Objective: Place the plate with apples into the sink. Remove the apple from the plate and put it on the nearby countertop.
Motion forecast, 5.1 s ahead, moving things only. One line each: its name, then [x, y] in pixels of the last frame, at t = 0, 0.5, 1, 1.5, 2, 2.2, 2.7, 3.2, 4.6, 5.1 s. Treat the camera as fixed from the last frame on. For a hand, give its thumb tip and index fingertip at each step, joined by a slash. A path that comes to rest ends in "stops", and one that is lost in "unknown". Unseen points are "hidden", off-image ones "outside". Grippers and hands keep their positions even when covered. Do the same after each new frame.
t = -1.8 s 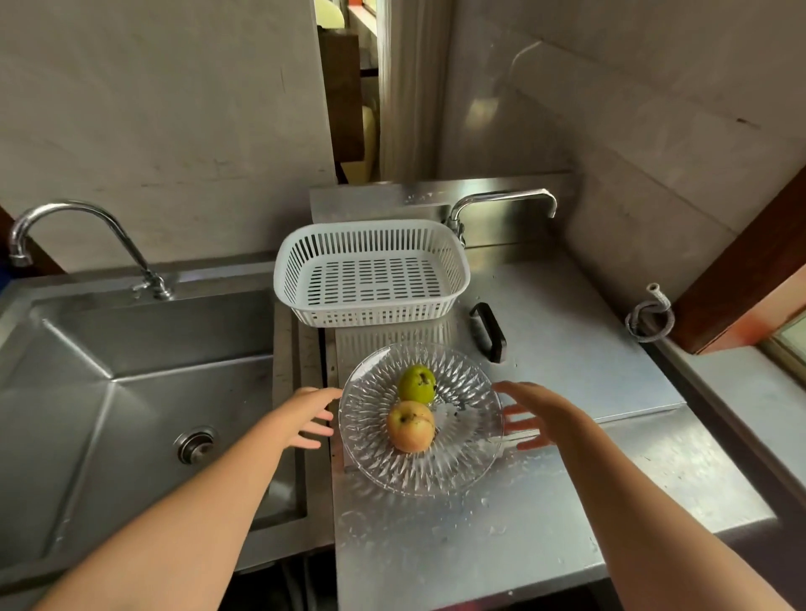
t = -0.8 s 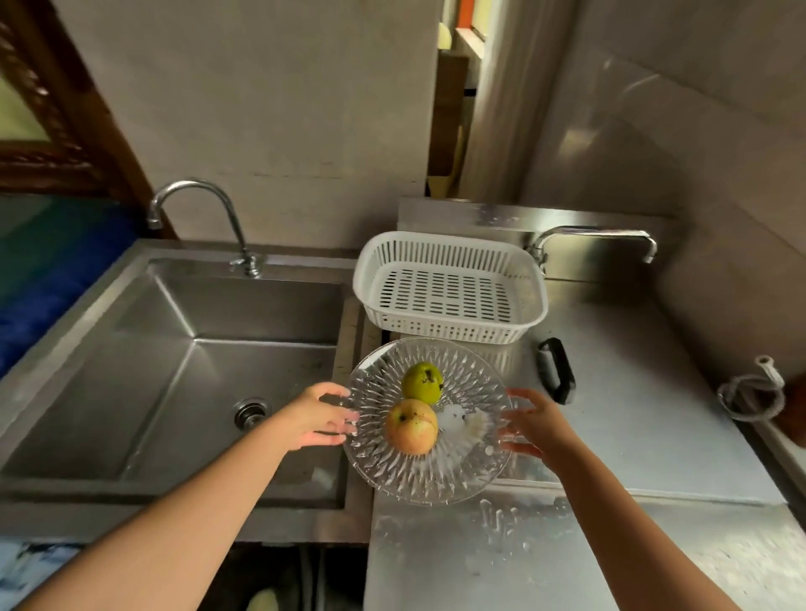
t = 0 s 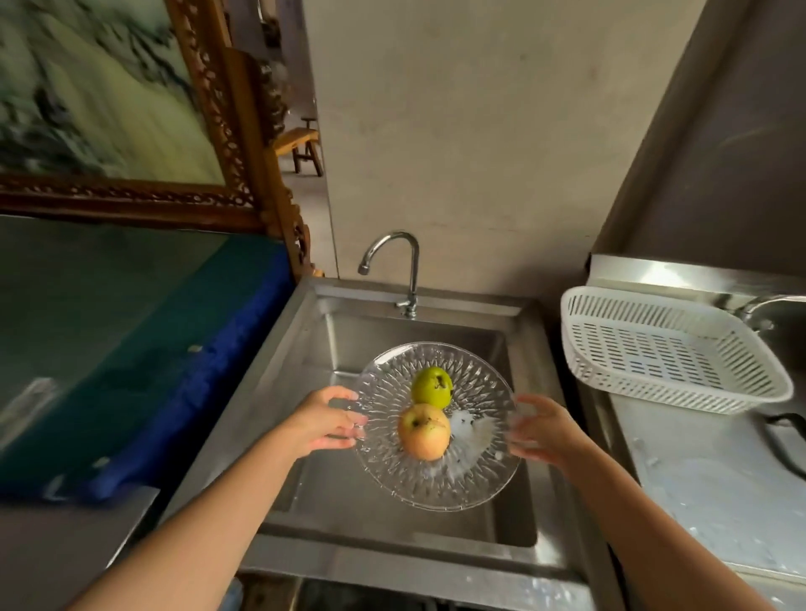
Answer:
clear patterned glass plate: [440, 426] [385, 404] [387, 433] [392, 456] stops
red-yellow apple: [424, 431] [374, 412] [377, 446] [383, 468] [386, 471] [385, 467] [381, 467] [350, 388] [126, 370] [118, 372]
green apple: [432, 388] [381, 375] [383, 415] [390, 439] [392, 442] [392, 441] [395, 441] [373, 368] [165, 340] [163, 341]
left hand: [352, 429]/[360, 399] [319, 414]/[324, 390] [336, 440]/[340, 425] [347, 461]/[351, 446] [361, 462]/[354, 438] [388, 476]/[382, 446] [390, 470]/[380, 453] [357, 397]/[350, 377] [131, 368]/[100, 361] [151, 373]/[129, 369]
right hand: [515, 441]/[508, 405] [440, 413]/[442, 385] [432, 441]/[433, 422] [429, 468]/[431, 445] [423, 456]/[432, 437] [398, 455]/[403, 430] [394, 451]/[399, 432] [370, 377]/[376, 360] [158, 348]/[170, 326] [208, 341]/[214, 321]

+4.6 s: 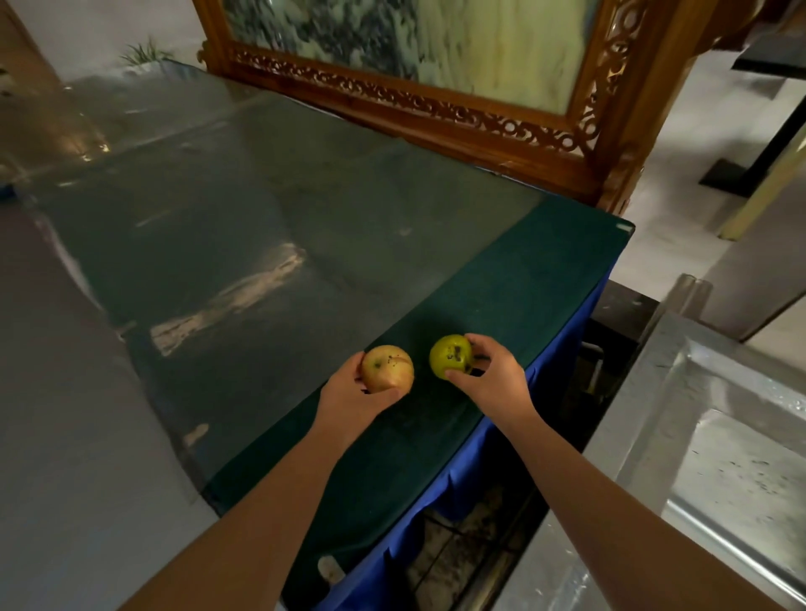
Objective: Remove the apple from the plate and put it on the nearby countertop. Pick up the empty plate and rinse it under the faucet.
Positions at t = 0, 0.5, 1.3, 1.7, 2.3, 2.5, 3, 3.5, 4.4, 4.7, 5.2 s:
left hand: [403, 394]/[366, 354] [445, 459]/[408, 412] outside outside outside/[700, 590] outside/[705, 575] outside/[730, 579] [781, 476]/outside [802, 589]/[794, 518] outside/[748, 536] [759, 606]/[744, 542]
right hand: [443, 373]/[464, 336] [538, 420]/[549, 376] outside outside outside outside outside outside outside outside outside

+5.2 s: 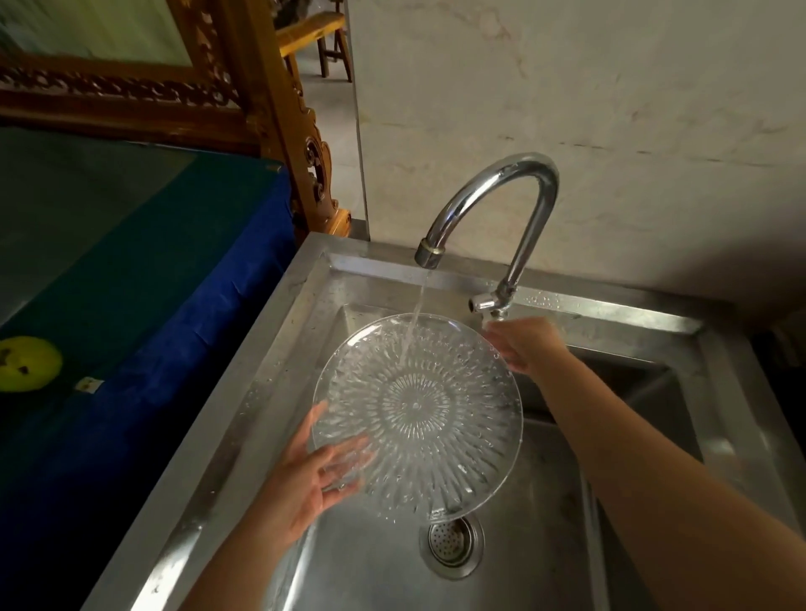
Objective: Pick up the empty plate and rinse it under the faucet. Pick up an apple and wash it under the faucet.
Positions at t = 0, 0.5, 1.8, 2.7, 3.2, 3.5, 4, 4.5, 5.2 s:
clear patterned glass plate: [417, 417] [399, 425] [694, 469] hidden hidden hidden hidden hidden hidden
left hand: [345, 448]/[336, 404] [329, 430]/[323, 377] [424, 406]/[443, 327] outside outside outside outside outside outside
right hand: [481, 323]/[487, 336] [488, 434]/[488, 407] outside unknown

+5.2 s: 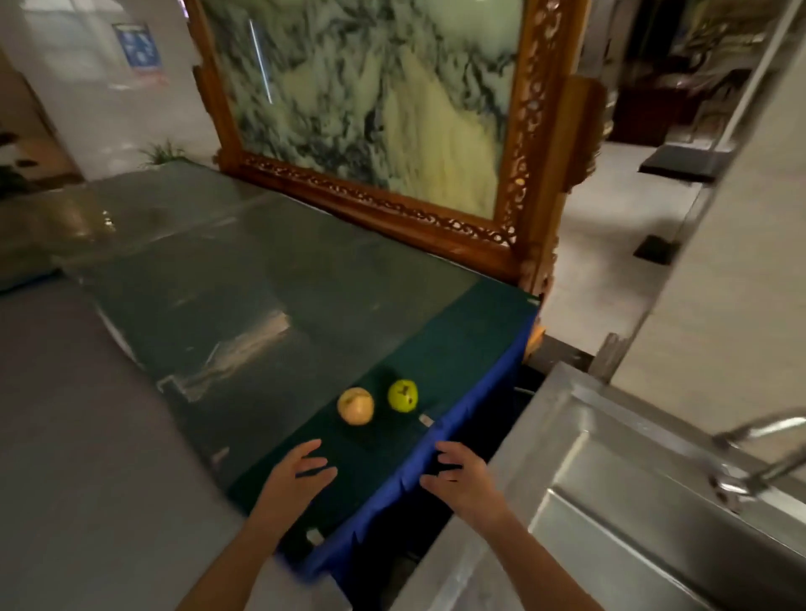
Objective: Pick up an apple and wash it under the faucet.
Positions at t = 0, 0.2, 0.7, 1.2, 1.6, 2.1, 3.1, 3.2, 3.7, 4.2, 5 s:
red-yellow apple: [356, 406] [356, 406] [354, 404] [470, 420] [637, 532] [659, 508] [673, 485] [667, 486] [682, 489] [661, 487] [687, 515]
chrome faucet handle: [727, 486] [727, 486] [727, 486] [727, 486] [727, 486] [726, 482] [745, 482] [745, 482] [745, 482] [734, 481] [721, 483]
left hand: [330, 473]/[322, 448] [311, 422]/[314, 412] [345, 399]/[350, 396] [458, 420]/[457, 403] [623, 532]/[623, 520] [651, 503]/[645, 494] [662, 472]/[657, 470] [664, 476]/[657, 472] [695, 506]/[674, 459] [662, 477]/[662, 475] [704, 535]/[684, 494]
right hand: [419, 484]/[434, 450] [360, 438]/[384, 414] [346, 412]/[370, 398] [466, 446]/[485, 415] [747, 569]/[737, 556] [755, 479]/[729, 478] [666, 497]/[666, 468] [659, 507]/[668, 460] [707, 505]/[695, 481] [738, 473]/[731, 485] [707, 496]/[685, 515]

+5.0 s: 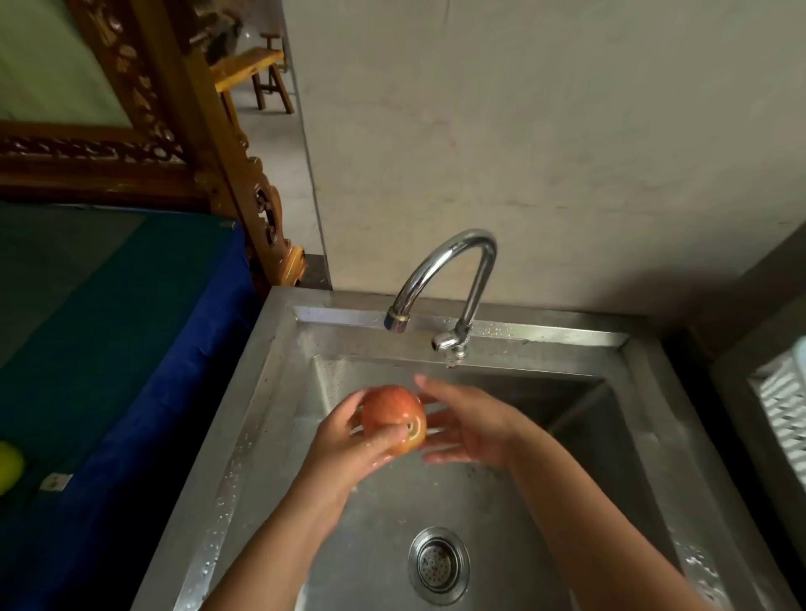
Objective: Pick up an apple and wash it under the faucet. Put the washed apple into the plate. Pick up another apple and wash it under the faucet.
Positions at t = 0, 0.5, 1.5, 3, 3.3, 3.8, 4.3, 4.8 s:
red-yellow apple: [393, 420] [625, 480] outside hidden hidden hidden hidden hidden
green apple: [9, 466] [9, 466] [9, 466] [9, 466] [9, 466] [78, 450] [363, 453] [385, 410]
left hand: [412, 433]/[392, 391] [663, 554]/[626, 447] outside outside outside [0, 448]/[25, 442] [348, 453]/[361, 434] [378, 400]/[379, 402]
right hand: [409, 383]/[404, 410] [656, 555]/[664, 455] outside [116, 525]/[136, 458] outside/[7, 421] [29, 486]/[46, 420] [363, 477]/[357, 411] [457, 367]/[446, 360]

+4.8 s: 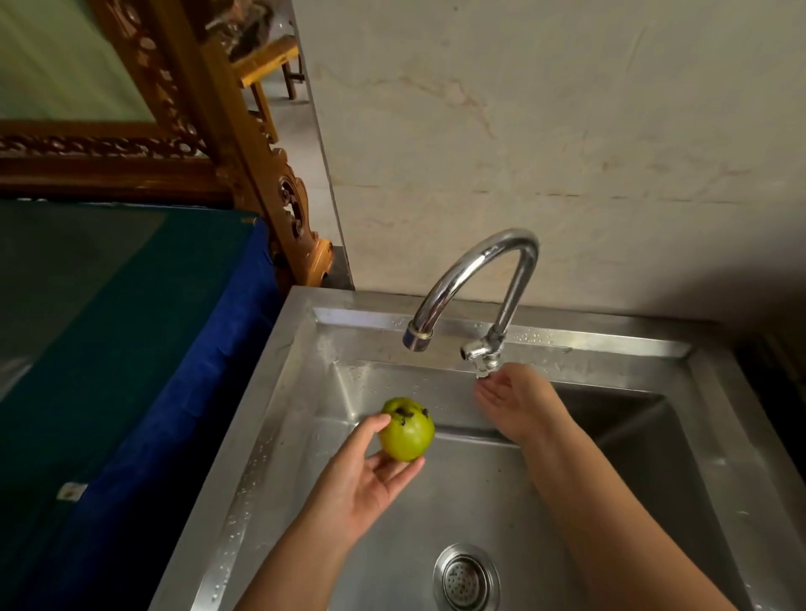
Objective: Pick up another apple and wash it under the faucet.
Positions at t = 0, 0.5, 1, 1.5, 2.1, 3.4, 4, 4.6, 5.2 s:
green apple: [405, 428] [396, 405] [418, 404] [403, 404] [409, 406] [400, 396] [452, 455] hidden hidden
left hand: [396, 424]/[399, 421] [390, 393]/[388, 387] [402, 378]/[420, 368] [432, 419]/[400, 360] [410, 400]/[418, 379] [382, 379]/[412, 383] [441, 445]/[454, 443] unknown
right hand: [487, 383]/[474, 374] [453, 403]/[443, 387] [406, 418]/[413, 374] [424, 390]/[398, 401] [415, 421]/[416, 386] [475, 357]/[481, 378] [442, 504]/[454, 417] unknown

